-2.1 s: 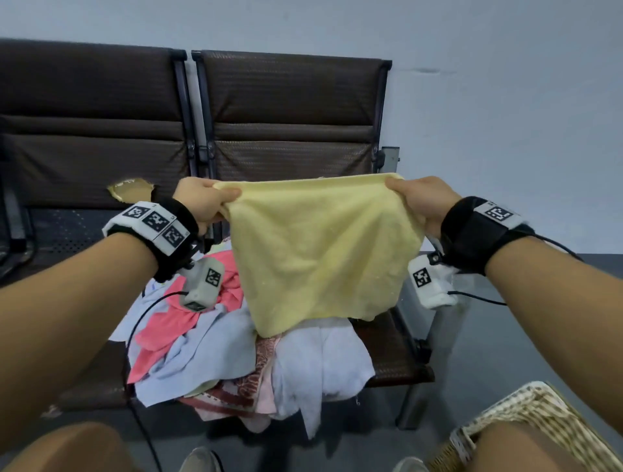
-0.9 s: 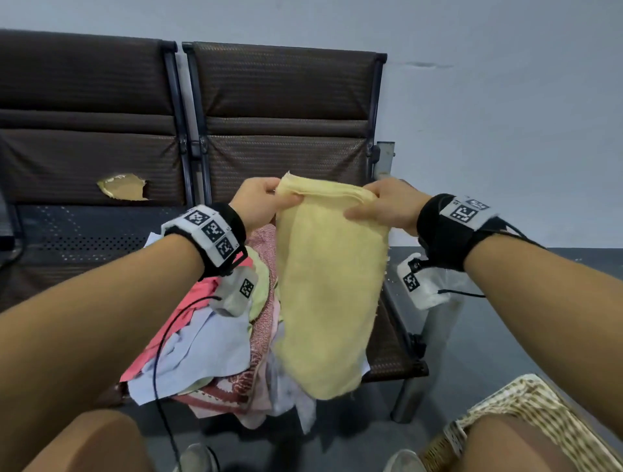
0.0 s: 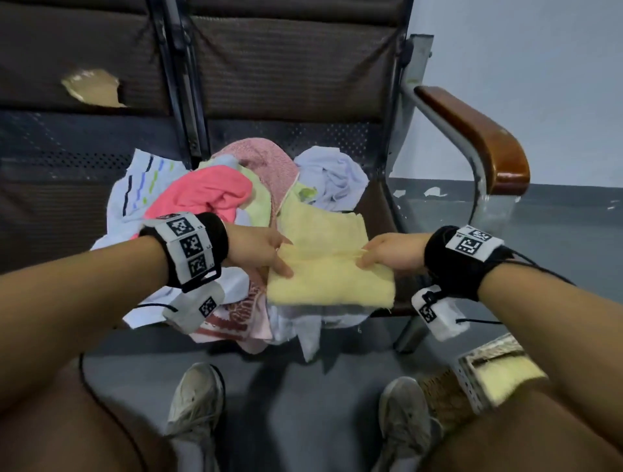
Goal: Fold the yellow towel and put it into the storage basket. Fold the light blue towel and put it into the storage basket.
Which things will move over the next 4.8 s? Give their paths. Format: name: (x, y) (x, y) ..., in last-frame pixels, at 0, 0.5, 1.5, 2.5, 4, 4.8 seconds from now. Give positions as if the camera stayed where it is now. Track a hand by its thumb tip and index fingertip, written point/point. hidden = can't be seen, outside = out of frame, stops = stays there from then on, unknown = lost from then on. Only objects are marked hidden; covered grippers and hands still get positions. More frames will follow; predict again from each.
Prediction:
yellow towel: (327, 261) (327, 231) (331, 245) (350, 233) (550, 440) hidden
left hand: (288, 275)/(295, 269) (292, 205)/(291, 206) (297, 223)/(293, 230) (332, 214)/(330, 204) (544, 405)/(523, 402) (359, 235)/(363, 237)
right hand: (358, 263)/(362, 270) (358, 210)/(361, 213) (365, 235)/(371, 242) (352, 240)/(360, 201) (575, 426)/(570, 435) (366, 235)/(360, 241)

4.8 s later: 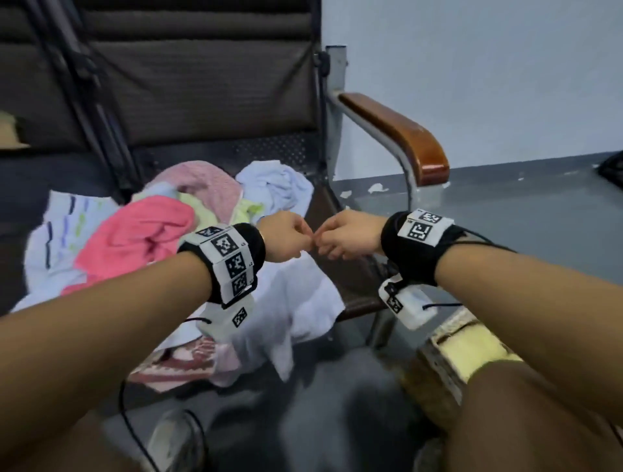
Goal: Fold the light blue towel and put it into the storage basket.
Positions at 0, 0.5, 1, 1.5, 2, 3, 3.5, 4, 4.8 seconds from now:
light blue towel: (297, 292) (297, 292) (252, 248) (238, 236) (238, 237) (251, 248) (253, 232) stops
left hand: (311, 244)/(315, 246) (269, 279)/(263, 266) (267, 229)/(257, 224) (217, 214)/(220, 215) (240, 228)/(238, 213) (240, 215)/(233, 226) (204, 188)/(210, 196) (227, 191)/(232, 182) (217, 199)/(218, 196)
right hand: (318, 243)/(313, 250) (298, 276)/(308, 269) (269, 208)/(261, 213) (280, 207)/(283, 217) (255, 233)/(253, 209) (305, 223)/(312, 230) (316, 203)/(320, 200) (274, 246)/(297, 209) (284, 218)/(299, 210)

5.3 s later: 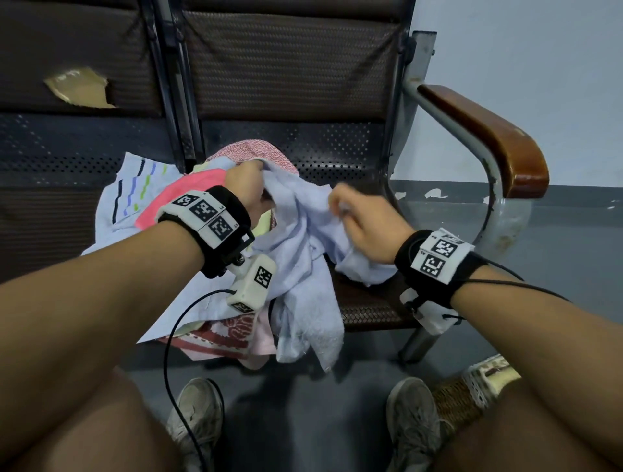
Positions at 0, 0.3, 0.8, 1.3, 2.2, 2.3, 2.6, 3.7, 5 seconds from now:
light blue towel: (311, 224) (313, 239) (310, 228) (325, 228) (322, 235) (321, 236) (325, 237) (331, 191) (352, 199)
left hand: (265, 164)/(272, 166) (308, 167)/(318, 173) (257, 151)/(276, 155) (236, 168)/(247, 150) (223, 180)/(246, 169) (222, 186)/(239, 172) (229, 190)/(246, 180) (238, 120)/(247, 119) (342, 89)/(356, 87)
right hand: (345, 216)/(333, 215) (299, 213)/(316, 229) (341, 200)/(349, 212) (381, 200)/(386, 217) (373, 235)/(375, 240) (382, 237)/(374, 242) (387, 218)/(391, 229) (440, 137)/(447, 163) (399, 114)/(371, 110)

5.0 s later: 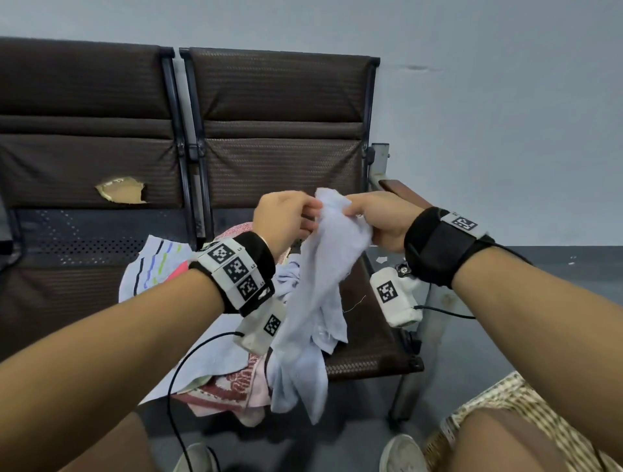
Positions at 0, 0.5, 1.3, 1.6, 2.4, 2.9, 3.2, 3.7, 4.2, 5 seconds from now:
light blue towel: (321, 272) (338, 269) (311, 320) (313, 324) (308, 314) (312, 321) (314, 324) (328, 304) (402, 321) outside
left hand: (309, 207)/(319, 204) (315, 199)/(306, 190) (280, 328)/(285, 329) (278, 302)/(280, 300) (280, 344)/(287, 314) (283, 295)/(277, 308) (288, 298)/(278, 317) (325, 281)/(315, 272) (399, 332)/(397, 318) unknown
right hand: (346, 219)/(331, 215) (359, 209)/(371, 213) (349, 335)/(350, 342) (345, 309)/(345, 311) (331, 350)/(324, 319) (339, 312)/(342, 320) (338, 311)/(342, 320) (331, 294)/(328, 273) (422, 284)/(414, 280) outside

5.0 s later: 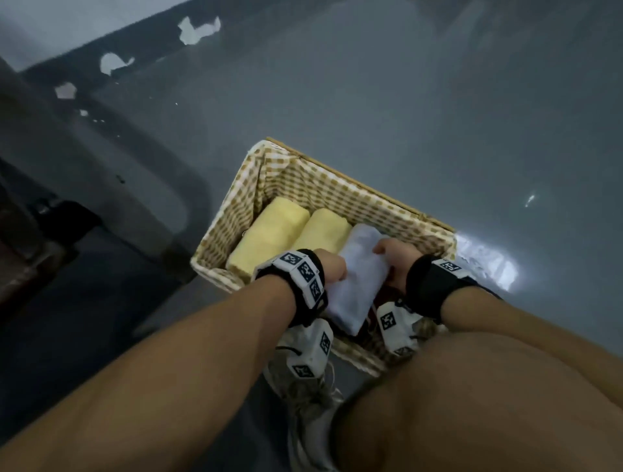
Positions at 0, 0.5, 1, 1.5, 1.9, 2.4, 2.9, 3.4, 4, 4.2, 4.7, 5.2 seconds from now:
right hand: (372, 251)/(374, 254) (347, 218)/(357, 222) outside outside outside outside outside outside outside outside outside outside

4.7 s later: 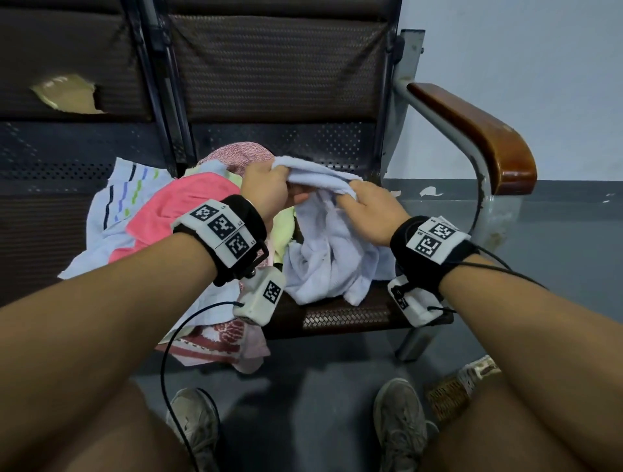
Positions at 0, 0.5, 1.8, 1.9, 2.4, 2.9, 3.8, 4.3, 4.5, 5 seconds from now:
light blue towel: (329, 238) (332, 227) (320, 228) (317, 227) (320, 213) (307, 161) (343, 213) (359, 223) (348, 204) (339, 189)
left hand: (286, 170)/(302, 171) (259, 181)/(261, 182) (233, 188)/(241, 192) (225, 188)/(231, 190) (245, 204)/(240, 188) (215, 67)/(212, 106) (373, 95)/(379, 104) (322, 96)/(327, 103) (322, 68)/(311, 88) (299, 189)/(290, 183)
right hand: (340, 194)/(349, 209) (366, 191)/(366, 205) (405, 217)/(378, 216) (403, 216)/(380, 203) (382, 178)/(398, 196) (397, 96)/(420, 122) (352, 81)/(333, 108) (349, 116)/(348, 129) (391, 104)/(413, 114) (389, 174)/(374, 187)

